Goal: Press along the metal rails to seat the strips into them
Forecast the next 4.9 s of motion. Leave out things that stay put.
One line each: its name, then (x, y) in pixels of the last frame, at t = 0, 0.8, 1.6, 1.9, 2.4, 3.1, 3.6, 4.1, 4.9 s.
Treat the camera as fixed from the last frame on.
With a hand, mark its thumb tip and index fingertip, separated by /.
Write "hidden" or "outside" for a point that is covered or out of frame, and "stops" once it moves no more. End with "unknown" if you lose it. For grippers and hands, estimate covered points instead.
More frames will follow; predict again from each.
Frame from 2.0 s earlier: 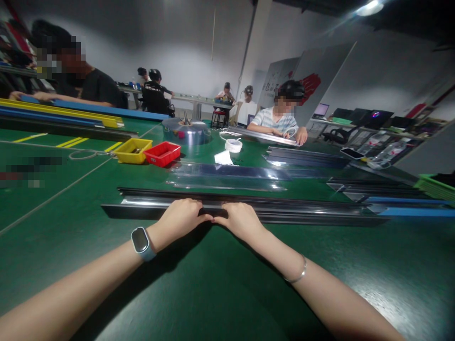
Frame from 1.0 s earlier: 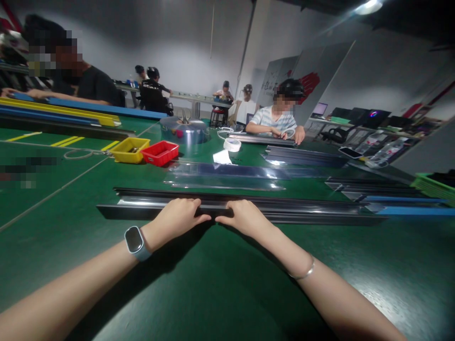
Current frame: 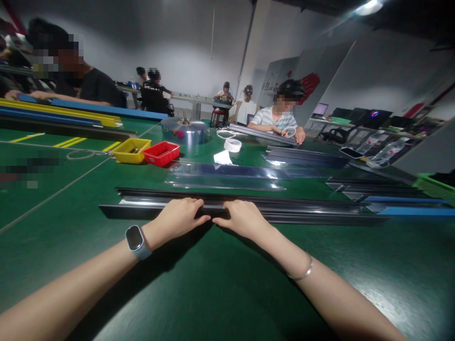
long black metal rail: (241, 209) (241, 209) (240, 209) (241, 209) (239, 209) (233, 210) (233, 212) (229, 213) (235, 214)
left hand: (209, 217)/(202, 209) (210, 218)/(205, 208) (212, 211)/(208, 209) (211, 213)/(204, 212) (213, 213)/(206, 212) (213, 216)/(205, 214) (216, 217)/(205, 216) (226, 219)/(214, 217) (227, 220)/(213, 217)
right hand: (215, 220)/(226, 213) (215, 219)/(226, 213) (215, 220)/(218, 208) (211, 219)/(218, 204) (213, 220)/(220, 209) (213, 221)/(224, 212) (216, 224)/(231, 215) (218, 222)/(230, 215) (222, 223)/(236, 216)

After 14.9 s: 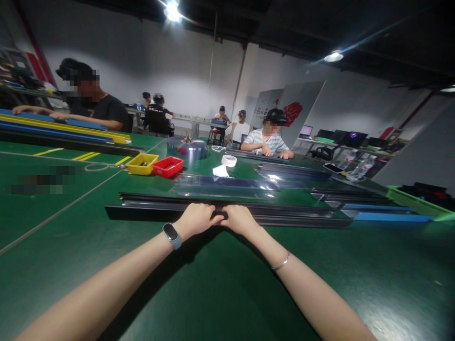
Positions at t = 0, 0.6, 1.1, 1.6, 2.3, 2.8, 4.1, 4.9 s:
long black metal rail: (227, 211) (223, 211) (221, 212) (221, 211) (221, 211) (221, 212) (219, 211) (214, 211)

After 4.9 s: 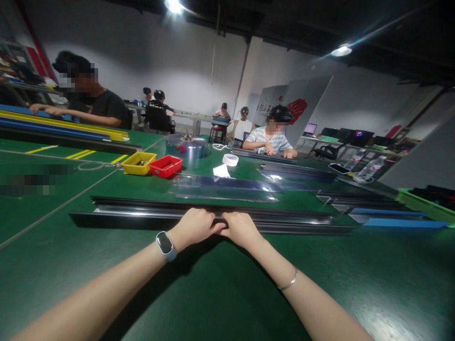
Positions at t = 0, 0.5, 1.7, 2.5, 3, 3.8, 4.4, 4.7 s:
long black metal rail: (213, 218) (210, 218) (207, 218) (204, 217) stops

